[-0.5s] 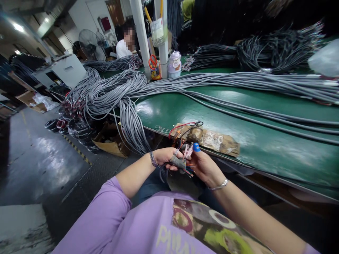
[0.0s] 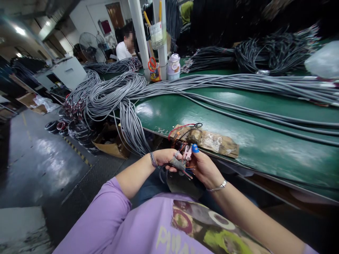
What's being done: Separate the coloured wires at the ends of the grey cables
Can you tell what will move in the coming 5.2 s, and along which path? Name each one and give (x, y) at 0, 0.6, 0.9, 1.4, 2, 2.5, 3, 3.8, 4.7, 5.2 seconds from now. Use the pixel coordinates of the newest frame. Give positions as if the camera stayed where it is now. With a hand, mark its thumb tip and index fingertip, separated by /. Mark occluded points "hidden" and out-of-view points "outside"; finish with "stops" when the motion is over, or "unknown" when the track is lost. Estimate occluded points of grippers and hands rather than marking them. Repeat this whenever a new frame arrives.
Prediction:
grey cable with coloured wire ends: (176, 154) (177, 156) (178, 155) (179, 156) (175, 154) (178, 155) (174, 164) (174, 161) (171, 165) (173, 156)
left hand: (186, 170)/(181, 171) (186, 171)/(182, 173) (186, 171)/(182, 172) (187, 169)/(187, 171) (185, 167)/(186, 170) (187, 168)/(188, 169) (188, 179)/(183, 181) (193, 167)/(187, 172) (188, 170)/(184, 176) (188, 162)/(183, 167)

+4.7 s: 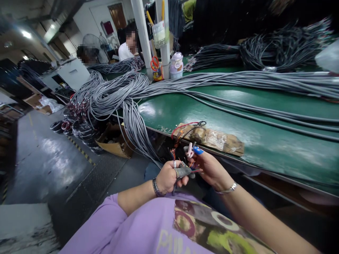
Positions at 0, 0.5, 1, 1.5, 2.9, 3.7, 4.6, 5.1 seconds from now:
grey cable with coloured wire ends: (174, 163) (176, 154) (176, 162) (173, 161) (172, 162) (173, 164) (171, 166) (177, 158)
left hand: (192, 168)/(187, 175) (192, 160)/(187, 165) (193, 168)/(187, 174) (190, 162)/(185, 168) (189, 161)/(187, 168) (190, 160)/(186, 169) (190, 167)/(186, 174) (197, 160)/(193, 168)
right hand: (194, 147)/(190, 152) (199, 143)/(189, 151) (200, 143)/(191, 151) (195, 147)/(190, 153) (198, 145)/(192, 152) (198, 143)/(189, 150) (198, 156)/(193, 160) (200, 144)/(189, 153)

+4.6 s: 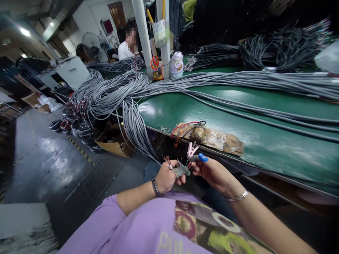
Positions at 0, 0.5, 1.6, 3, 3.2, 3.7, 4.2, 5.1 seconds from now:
grey cable with coloured wire ends: (171, 166) (176, 157) (171, 159) (175, 170) (173, 168) (169, 168) (167, 165) (176, 159)
left hand: (189, 166)/(185, 173) (196, 160)/(192, 167) (191, 159)/(187, 165) (194, 173)/(188, 179) (190, 168)/(187, 174) (187, 166)/(186, 172) (183, 162)/(181, 168) (196, 164)/(192, 168)
right hand: (198, 156)/(192, 160) (199, 143)/(188, 152) (196, 147)/(190, 153) (192, 163)/(190, 168) (191, 166)/(191, 169) (184, 164)/(189, 168) (187, 166)/(190, 170) (196, 142)/(189, 150)

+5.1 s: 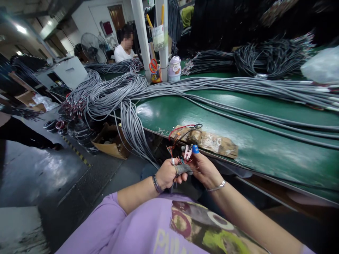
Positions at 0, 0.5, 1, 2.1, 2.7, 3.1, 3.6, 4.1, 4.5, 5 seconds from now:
grey cable with coloured wire ends: (173, 161) (169, 164) (171, 162) (169, 164) (171, 164) (169, 170) (167, 167) (169, 170) (171, 172) (167, 169)
left hand: (192, 166)/(188, 170) (187, 165)/(185, 170) (189, 165)/(186, 169) (186, 163)/(184, 168) (188, 163)/(184, 169) (186, 170)/(184, 174) (184, 166)/(181, 172) (185, 170)/(182, 174) (188, 173)/(185, 177) (184, 168)/(181, 175)
right hand: (193, 144)/(186, 153) (192, 149)/(187, 154) (192, 145)/(182, 152) (193, 147)/(187, 155) (192, 145)/(186, 151) (187, 163)/(186, 167) (190, 166)/(187, 168) (184, 167)/(186, 172) stops

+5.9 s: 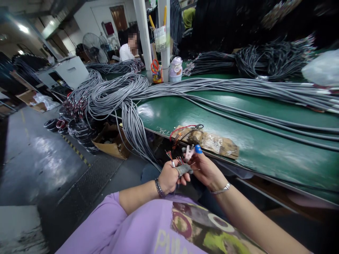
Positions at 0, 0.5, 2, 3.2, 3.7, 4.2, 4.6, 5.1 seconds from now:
grey cable with coloured wire ends: (173, 163) (170, 167) (172, 164) (170, 171) (169, 166) (173, 166) (170, 169) (168, 171)
left hand: (192, 164)/(188, 170) (183, 162)/(181, 167) (186, 160)/(185, 166) (185, 166)/(182, 172) (184, 162)/(183, 167) (190, 162)/(186, 168) (186, 165)/(183, 170) (184, 166)/(181, 171)
right hand: (196, 145)/(187, 154) (193, 147)/(189, 152) (194, 146)/(185, 153) (191, 165)/(188, 166) (195, 147)/(187, 154) (197, 146)/(182, 151) (201, 147)/(187, 154) (187, 167)/(188, 170)

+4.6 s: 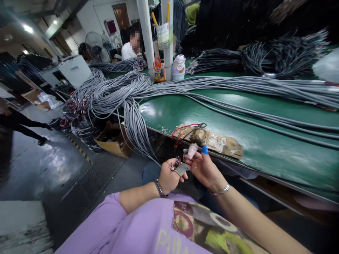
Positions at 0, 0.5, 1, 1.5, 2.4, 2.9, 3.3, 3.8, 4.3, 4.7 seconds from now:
grey cable with coloured wire ends: (172, 168) (169, 170) (166, 170) (173, 170) (165, 168) (169, 162) (171, 161) (171, 163) (166, 170) (163, 172)
left hand: (188, 164)/(185, 169) (186, 165)/(183, 170) (183, 166)/(183, 165) (189, 167)/(190, 164) (185, 166)/(183, 169) (189, 162)/(187, 165) (191, 162)/(189, 165) (191, 164)/(187, 166) (181, 165)/(183, 157) (191, 187)/(192, 184)
right hand: (204, 146)/(189, 153) (189, 166)/(190, 169) (194, 152)/(188, 159) (200, 145)/(188, 153) (189, 165)/(183, 169) (197, 144)/(188, 152) (199, 145)/(188, 152) (202, 145)/(191, 152) (200, 165)/(197, 162) (191, 182)/(191, 181)

